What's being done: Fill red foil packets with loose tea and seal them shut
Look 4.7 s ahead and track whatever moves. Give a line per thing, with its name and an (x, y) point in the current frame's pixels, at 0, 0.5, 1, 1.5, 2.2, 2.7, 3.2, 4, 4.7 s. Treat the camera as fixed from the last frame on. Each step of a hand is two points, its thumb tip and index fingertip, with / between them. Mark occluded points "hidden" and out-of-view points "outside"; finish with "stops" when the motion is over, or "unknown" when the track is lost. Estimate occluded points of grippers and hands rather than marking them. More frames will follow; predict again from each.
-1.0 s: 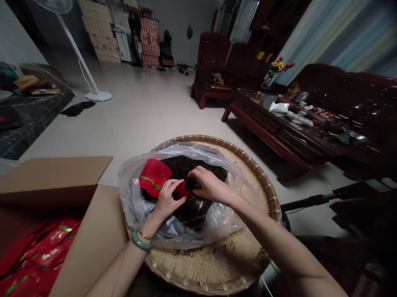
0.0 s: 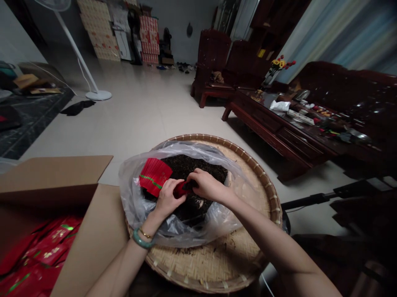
left hand: (184, 193)/(184, 181) (185, 193)/(184, 180) (184, 193)/(184, 179) (183, 192)/(182, 179) (185, 195)/(184, 181) (186, 195)/(184, 182) (186, 195)/(183, 180) (188, 198)/(182, 177) (189, 201)/(190, 190)
right hand: (195, 188)/(187, 185) (190, 187)/(185, 181) (191, 186)/(185, 178) (191, 191)/(185, 181) (190, 189)/(187, 187) (186, 187)/(188, 188) (186, 201)/(184, 191) (191, 185)/(189, 185) (196, 186)/(192, 183)

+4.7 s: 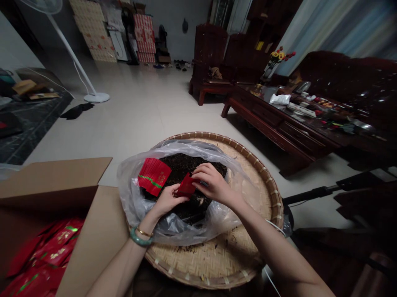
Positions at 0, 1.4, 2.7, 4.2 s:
red foil packet: (185, 187) (171, 180) (173, 182) (179, 188)
left hand: (189, 199)/(189, 189) (180, 184)/(175, 179) (180, 186)/(176, 181) (186, 193)/(183, 187)
right hand: (194, 184)/(190, 181) (194, 207)/(196, 209) (188, 204)/(186, 202) (187, 173)/(184, 174)

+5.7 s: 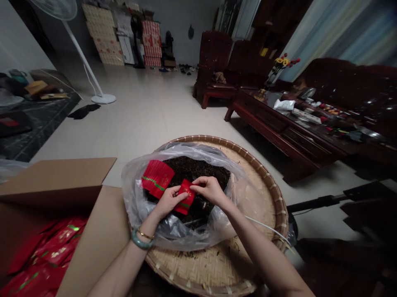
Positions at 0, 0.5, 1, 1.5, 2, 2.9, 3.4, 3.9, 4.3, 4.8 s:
red foil packet: (184, 197) (177, 192) (178, 196) (179, 196) (182, 201) (182, 200) (183, 200) (183, 196) (184, 202) (182, 193)
black corded heat sealer: (206, 191) (206, 191) (201, 186) (206, 180) (193, 189) (195, 187) (195, 188) (203, 181) (202, 183) (200, 186)
left hand: (189, 193)/(191, 190) (181, 185)/(181, 182) (187, 194)/(183, 187) (189, 197)/(185, 188) (190, 203)/(187, 193) (190, 202)/(187, 193) (191, 202)/(186, 195) (191, 199)/(188, 194) (191, 206)/(188, 200) (189, 194)/(186, 191)
right hand: (191, 187)/(191, 188) (196, 192)/(193, 186) (206, 197)/(204, 185) (206, 188)/(205, 176) (195, 195)/(191, 188) (195, 193)/(193, 188) (196, 193)/(193, 188) (203, 187)/(204, 179) (184, 185)/(186, 188) (200, 195)/(200, 181)

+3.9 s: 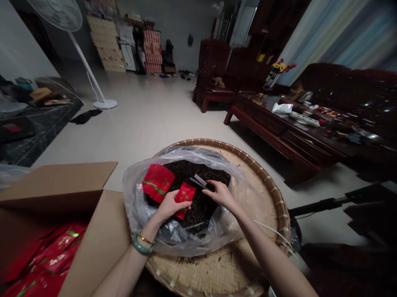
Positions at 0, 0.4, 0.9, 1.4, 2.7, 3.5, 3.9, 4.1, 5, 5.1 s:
red foil packet: (184, 200) (185, 206) (183, 197) (184, 199) (186, 196) (193, 194) (105, 196) hidden hidden hidden
red foil packet: hidden hidden hidden hidden hidden hidden hidden hidden (180, 173) (182, 181)
left hand: (192, 203)/(189, 198) (192, 211)/(189, 203) (190, 198)/(187, 194) (192, 203)/(188, 194) (193, 204)/(189, 197) (193, 210)/(190, 203) (192, 207)/(190, 203) (193, 209)/(190, 203) (183, 189)/(179, 182) (178, 186)/(178, 182)
right hand: (204, 190)/(205, 183) (185, 189)/(187, 192) (201, 199)/(200, 184) (203, 193)/(200, 184) (206, 185)/(207, 178) (202, 184)/(206, 186) (163, 174)/(155, 169) (169, 180)/(168, 172) (186, 172)/(185, 177) (191, 178)/(191, 184)

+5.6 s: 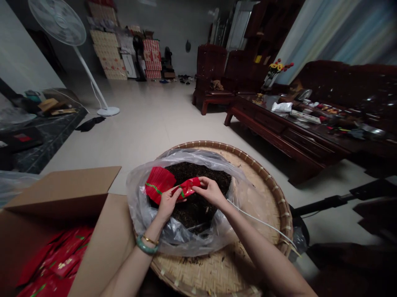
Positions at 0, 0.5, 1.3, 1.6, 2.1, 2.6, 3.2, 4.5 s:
red foil packet: (187, 188) (189, 193) (190, 193) (188, 194) (180, 189) stops
handful of loose tea leaves: hidden hidden hidden hidden hidden (197, 202) (199, 202) (190, 183)
left hand: (182, 189)/(184, 187) (182, 189)/(184, 182) (190, 198)/(182, 179) (187, 200)/(188, 186) (182, 192)/(178, 181) (182, 193)/(176, 177) (182, 192)/(177, 179) (184, 195)/(181, 181)
right hand: (193, 188)/(192, 184) (191, 193)/(185, 192) (200, 179)/(188, 191) (197, 181)/(187, 194) (200, 219)/(187, 208) (196, 205)/(189, 196) (202, 191)/(196, 192) (188, 174)/(185, 173)

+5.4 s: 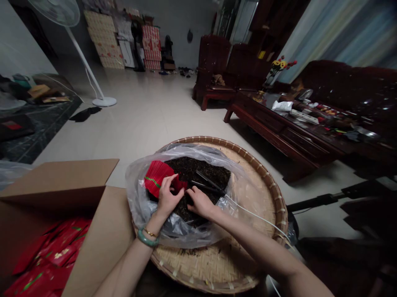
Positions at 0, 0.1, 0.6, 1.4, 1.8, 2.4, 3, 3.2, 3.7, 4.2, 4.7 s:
red foil packet: (178, 186) (178, 186) (179, 186) (179, 186) (179, 188) (179, 188) (179, 189) (182, 191) (183, 191) (188, 188) (191, 191)
left hand: (181, 187)/(178, 175) (181, 187)/(178, 175) (182, 189)/(180, 176) (182, 189)/(180, 176) (184, 189)/(179, 175) (184, 189)/(181, 175) (187, 192)/(183, 179) (189, 193)/(186, 183) (190, 195)/(187, 188) (192, 200)/(189, 190) (192, 205)/(192, 195)
right hand: (189, 206)/(185, 196) (191, 203)/(186, 197) (196, 182)/(194, 177) (190, 182)/(186, 178) (196, 177)/(196, 175) (194, 180)/(191, 178) (194, 182)/(190, 181) (191, 191)/(188, 179) (195, 179)/(193, 170) (199, 178)/(196, 181) (191, 184)/(193, 185)

